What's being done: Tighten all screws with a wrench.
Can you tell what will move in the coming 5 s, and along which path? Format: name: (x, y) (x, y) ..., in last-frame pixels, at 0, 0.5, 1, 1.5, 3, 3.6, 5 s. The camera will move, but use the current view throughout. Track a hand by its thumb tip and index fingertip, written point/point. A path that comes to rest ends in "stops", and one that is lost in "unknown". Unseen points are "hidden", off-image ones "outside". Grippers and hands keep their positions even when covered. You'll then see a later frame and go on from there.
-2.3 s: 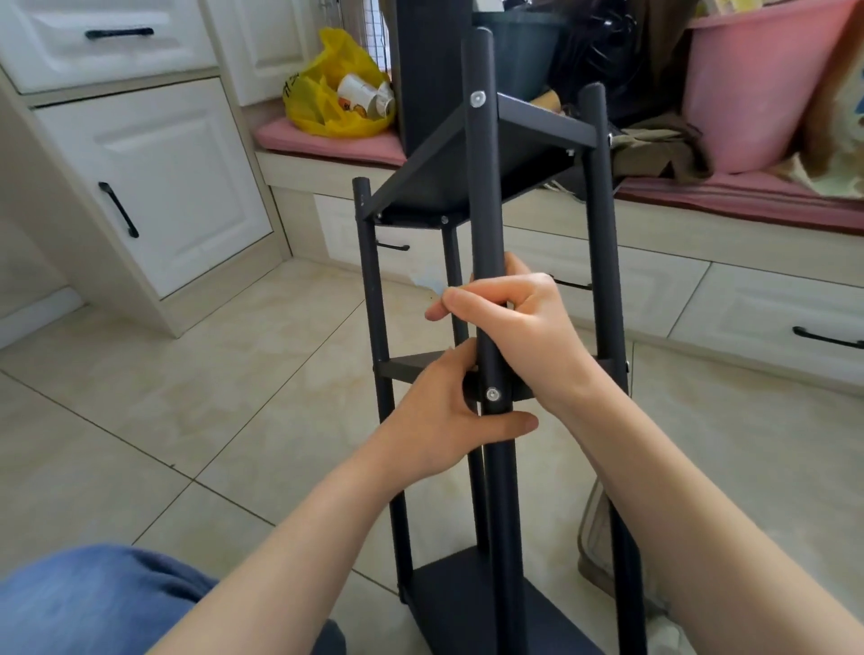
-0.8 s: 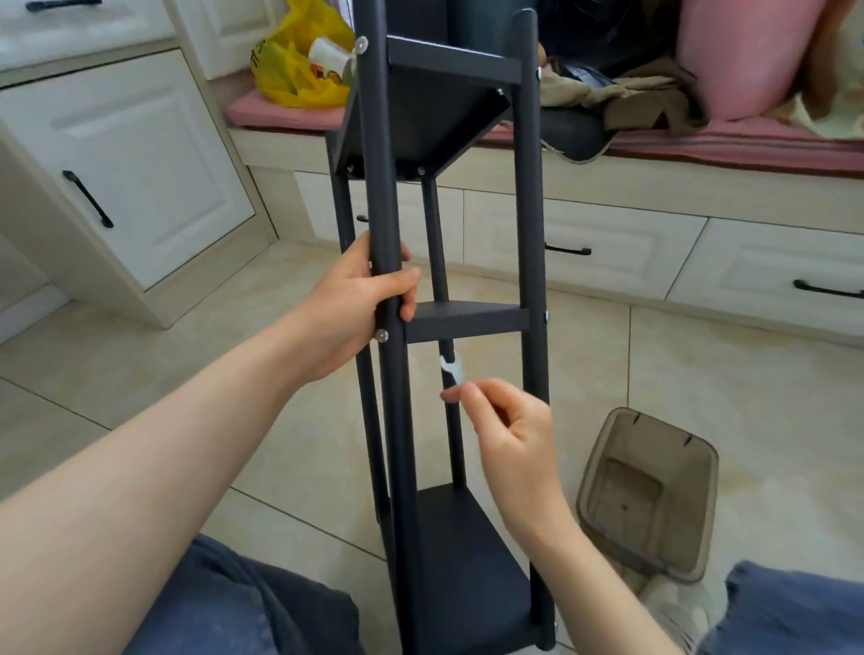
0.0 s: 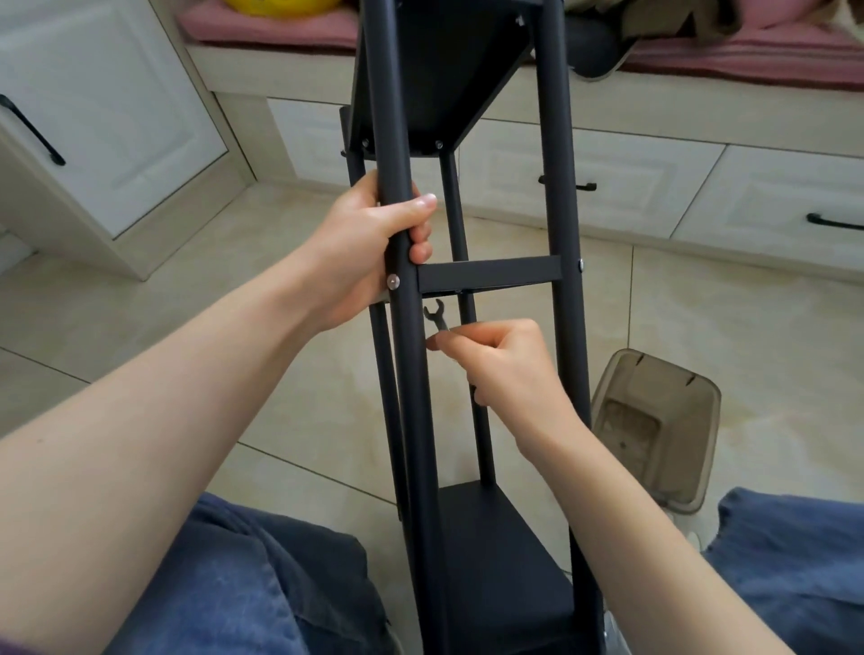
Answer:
black three-tier metal rack: (459, 278) (467, 283) (462, 284) (464, 287) (467, 291) (475, 293) (488, 294)
small silver wrench: (440, 325) (439, 313) (436, 308) (430, 316) (427, 318) (439, 320) (455, 342)
left hand: (432, 202)/(417, 203) (438, 207)/(425, 206) (433, 211)/(420, 208) (435, 212)/(419, 209) (434, 218)/(421, 214) (445, 219)/(432, 215) (459, 214)/(451, 211)
right hand: (442, 333)/(426, 346) (438, 321)/(436, 358) (436, 312)/(454, 353) (426, 311)/(426, 340) (421, 315)/(429, 355) (437, 323)/(449, 365) (453, 345)/(452, 369)

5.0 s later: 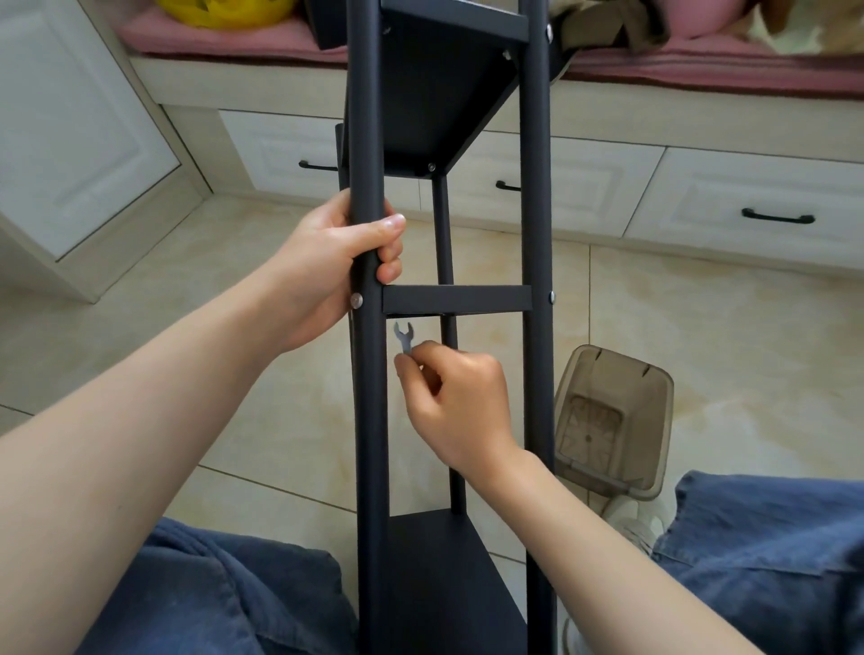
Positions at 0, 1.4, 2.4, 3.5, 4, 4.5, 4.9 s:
black three-tier metal rack: (435, 300) (471, 251) (433, 268) (391, 268) (377, 279) (373, 296) (394, 321)
small silver wrench: (408, 348) (572, 66) (433, 71) (447, 110) (423, 363) (381, 365) (386, 375)
left hand: (401, 223)/(392, 220) (392, 199)/(396, 170) (318, 209)/(311, 172) (404, 190)/(392, 183) (387, 174)/(367, 186) (351, 182)/(327, 204) (369, 210)/(344, 232)
right hand: (405, 352)/(407, 376) (551, 84)/(539, 103) (418, 96)/(405, 117) (434, 122)/(420, 143) (415, 369)/(422, 396) (374, 364)/(362, 388) (379, 379)/(371, 411)

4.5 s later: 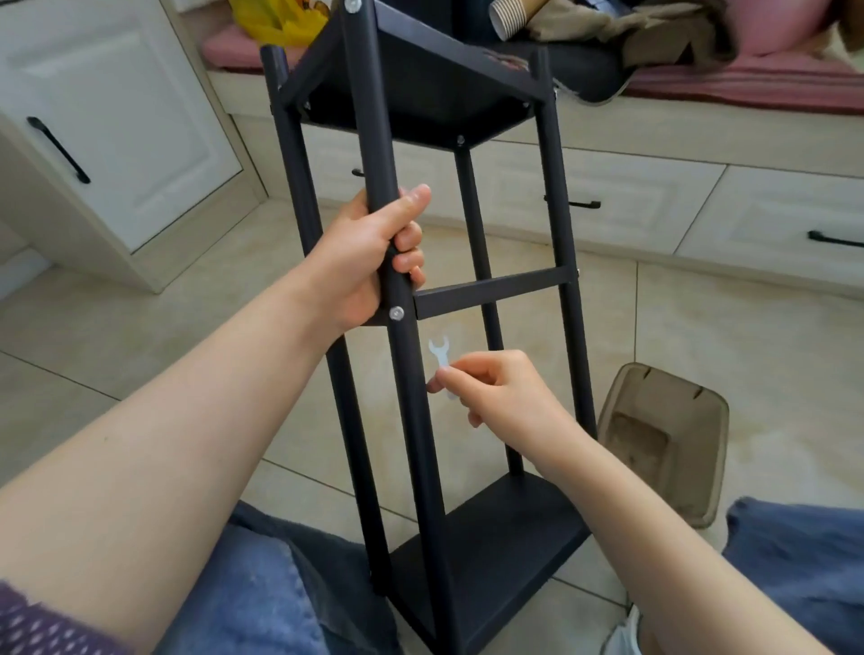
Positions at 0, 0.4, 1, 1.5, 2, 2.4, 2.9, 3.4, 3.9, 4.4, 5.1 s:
black three-tier metal rack: (443, 300) (460, 325) (484, 330) (495, 332) (498, 333) (503, 333) stops
small silver wrench: (444, 366) (447, 376) (456, 366) (456, 361) (446, 359) (440, 359) (462, 370) (452, 360) (447, 357) (450, 369) (451, 363)
left hand: (432, 191)/(408, 211) (444, 217)/(420, 237) (469, 224)/(442, 241) (475, 226)/(450, 243) (477, 226)/(452, 243) (480, 227)/(454, 245) (485, 228)/(459, 244) stops
right hand: (439, 365)/(425, 388) (440, 380)/(432, 410) (455, 375)/(444, 397) (454, 370)/(461, 402) (449, 364)/(433, 375) (432, 361)/(428, 382) (463, 381)/(449, 408) (452, 370)/(443, 393) (440, 353)/(438, 374) (457, 383)/(443, 400) (454, 369)/(441, 395)

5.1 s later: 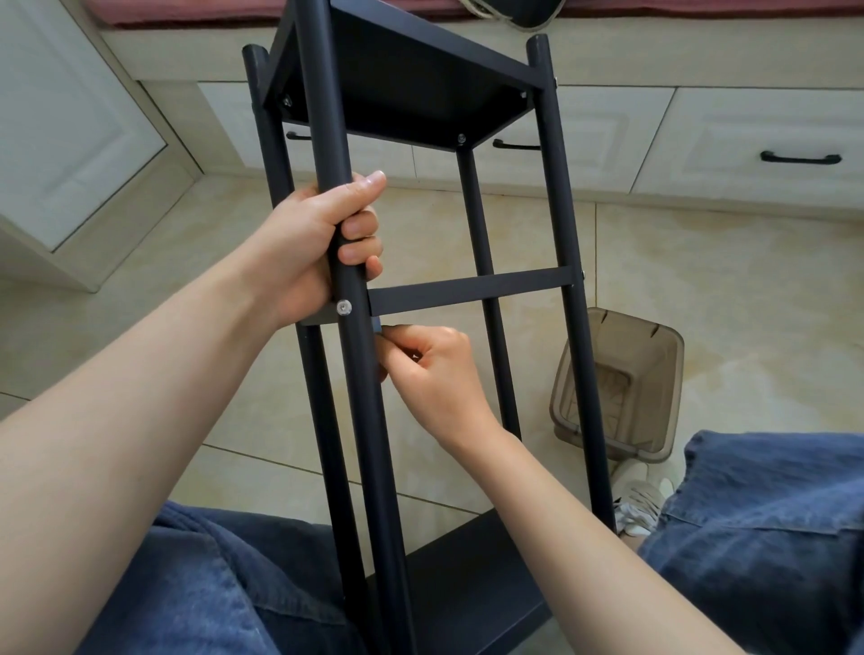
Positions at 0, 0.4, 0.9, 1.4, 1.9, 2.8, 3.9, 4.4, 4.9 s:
black three-tier metal rack: (427, 294) (428, 295) (426, 296) (428, 305) (466, 281) (427, 248) (381, 268) (378, 279) (350, 264)
small silver wrench: (378, 331) (378, 326) (396, 335) (511, 277) (634, 202) (587, 66) (363, 67) outside outside
left hand: (388, 177)/(358, 197) (390, 175)/(358, 197) (390, 174)/(361, 197) (411, 177)/(379, 196) (431, 162)/(393, 197) (274, 141)/(267, 156) (214, 191)/(184, 177) (243, 189)/(154, 161) (454, 187)/(448, 171)
right hand: (382, 337)/(371, 366) (372, 326)/(374, 352) (390, 342)/(387, 356) (502, 291)/(495, 319) (619, 225)/(619, 234) (570, 112)/(552, 128) (358, 116)/(335, 143) (307, 50)/(279, 72) (282, 30)/(272, 75)

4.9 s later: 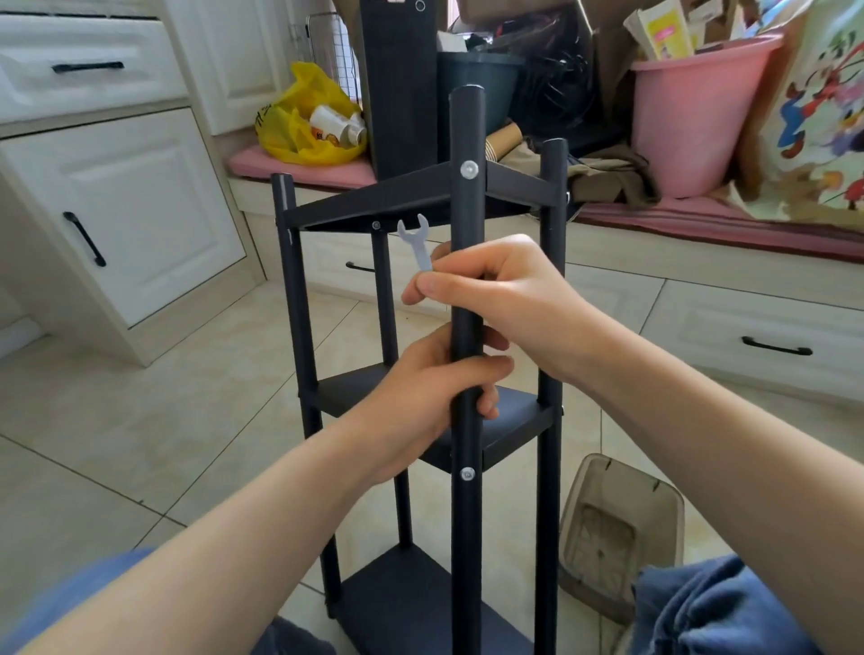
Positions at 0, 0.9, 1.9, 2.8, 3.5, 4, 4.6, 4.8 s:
black three-tier metal rack: (432, 412) (461, 403) (453, 416) (458, 428) stops
small silver wrench: (423, 257) (452, 243) (462, 449) (438, 458) (433, 455) (425, 450) (434, 463) (432, 458)
left hand: (504, 370)/(503, 362) (473, 293)/(456, 326) (441, 288)/(420, 323) (453, 301)/(432, 334) stops
right hand: (423, 283)/(411, 301) (447, 266)/(435, 278) (455, 466)/(441, 480) (443, 466)/(444, 502) (435, 464)/(441, 507) (418, 456)/(418, 494) (436, 475)/(437, 512) (435, 465)/(432, 496)

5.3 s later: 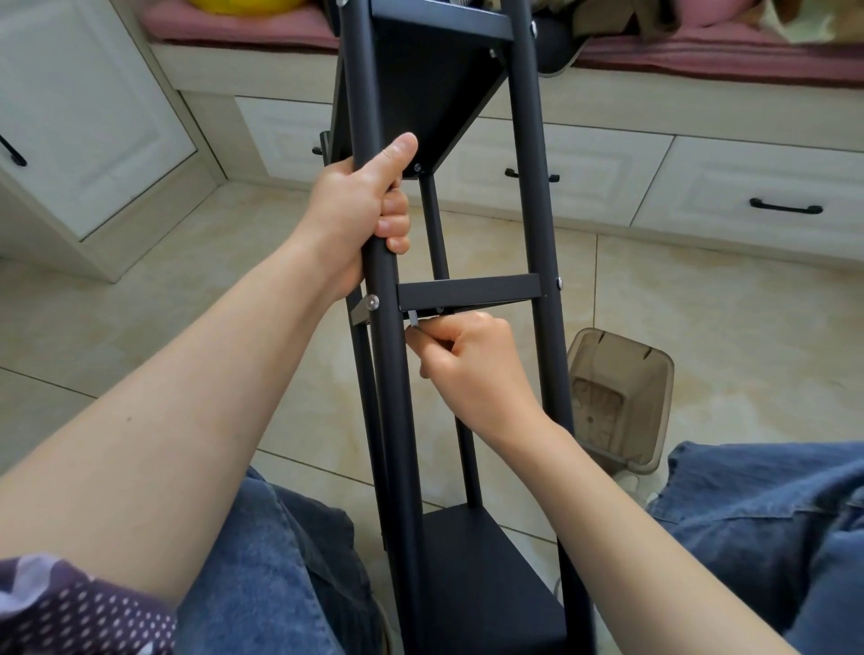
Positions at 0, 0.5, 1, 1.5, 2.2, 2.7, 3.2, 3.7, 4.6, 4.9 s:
black three-tier metal rack: (440, 294) (441, 294) (445, 295) (444, 295) (445, 294) (445, 293) (444, 298) (446, 300) (483, 248) (473, 255)
small silver wrench: (413, 321) (404, 318) (420, 333) (414, 325) (420, 337) (424, 345) (536, 340) (553, 227) (563, 12) outside
left hand: (418, 139)/(393, 182) (419, 139)/(396, 183) (422, 137)/(399, 181) (420, 136)/(397, 181) (424, 136)/(401, 180) (423, 136)/(400, 180) (417, 139)/(392, 182) (425, 150)/(392, 180) (408, 116)/(401, 155) (375, 127)/(365, 125)
right hand: (415, 328)/(420, 364) (399, 316)/(391, 335) (423, 349)/(426, 381) (417, 336)/(418, 368) (398, 321)/(396, 351) (424, 357)/(424, 382) (548, 347)/(554, 374) (545, 241)/(536, 265) (547, 53)/(518, 78) (508, 17)/(494, 40)

